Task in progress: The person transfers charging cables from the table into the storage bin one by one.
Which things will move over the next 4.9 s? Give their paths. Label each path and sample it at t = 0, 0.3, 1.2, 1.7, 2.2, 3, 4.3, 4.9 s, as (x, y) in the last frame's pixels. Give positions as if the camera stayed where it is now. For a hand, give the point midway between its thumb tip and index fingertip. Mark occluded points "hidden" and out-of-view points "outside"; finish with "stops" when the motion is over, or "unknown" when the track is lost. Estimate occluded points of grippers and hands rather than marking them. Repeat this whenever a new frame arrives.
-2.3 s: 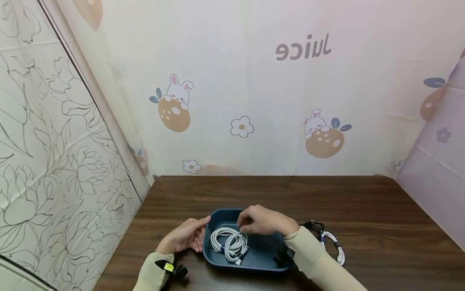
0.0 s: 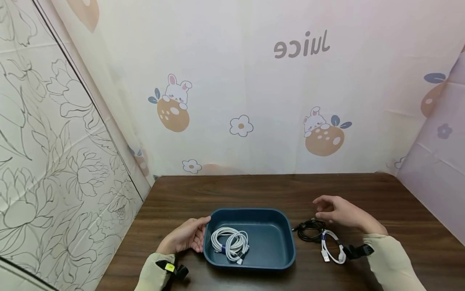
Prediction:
coiled black charging cable: (310, 230) (310, 230) (309, 230) (309, 229) (308, 225) (306, 222) (295, 209) (281, 211)
right hand: (322, 212) (325, 218) (320, 224) (319, 222) (317, 218) (314, 212) (305, 199) (289, 199)

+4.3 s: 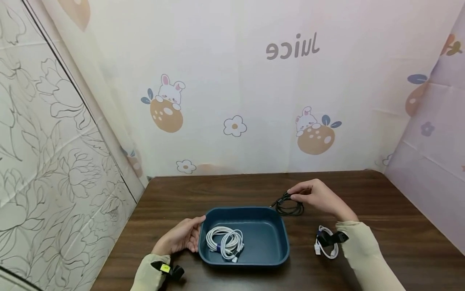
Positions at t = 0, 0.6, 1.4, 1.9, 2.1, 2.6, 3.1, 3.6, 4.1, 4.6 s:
coiled black charging cable: (288, 205) (274, 207) (257, 209) (248, 211) (247, 213) (243, 217) (240, 221) (238, 225) (237, 227) (235, 232)
right hand: (298, 197) (283, 197) (266, 200) (258, 203) (257, 205) (253, 209) (250, 213) (246, 217) (246, 218) (244, 223)

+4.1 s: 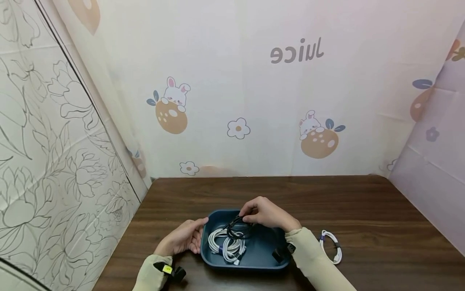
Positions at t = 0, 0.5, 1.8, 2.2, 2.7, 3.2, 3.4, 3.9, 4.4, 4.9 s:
coiled black charging cable: (239, 229) (237, 234) (236, 239) stops
right hand: (248, 220) (246, 225) (247, 228) (248, 223) (252, 217) (256, 209) (258, 207) (270, 205) (290, 206) (311, 213)

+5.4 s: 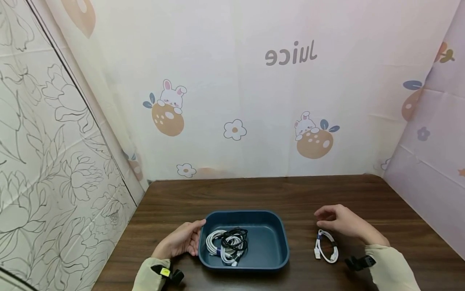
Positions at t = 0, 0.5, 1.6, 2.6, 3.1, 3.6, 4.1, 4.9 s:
small white cable loop with ties: (326, 246) (326, 246) (325, 248) (320, 246) (318, 245) (316, 243) (309, 230) (286, 216)
right hand: (324, 222) (327, 228) (328, 236) (327, 234) (325, 233) (325, 229) (320, 217) (298, 203)

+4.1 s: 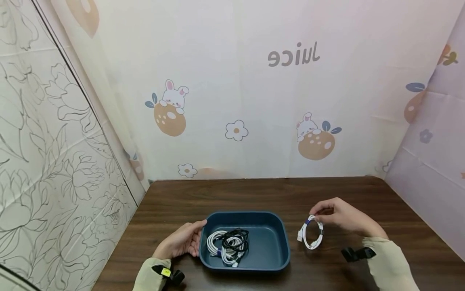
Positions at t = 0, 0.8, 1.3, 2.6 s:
small white cable loop with ties: (311, 232) (288, 217) (272, 216) hidden
right hand: (321, 218) (299, 204) (281, 203) unknown

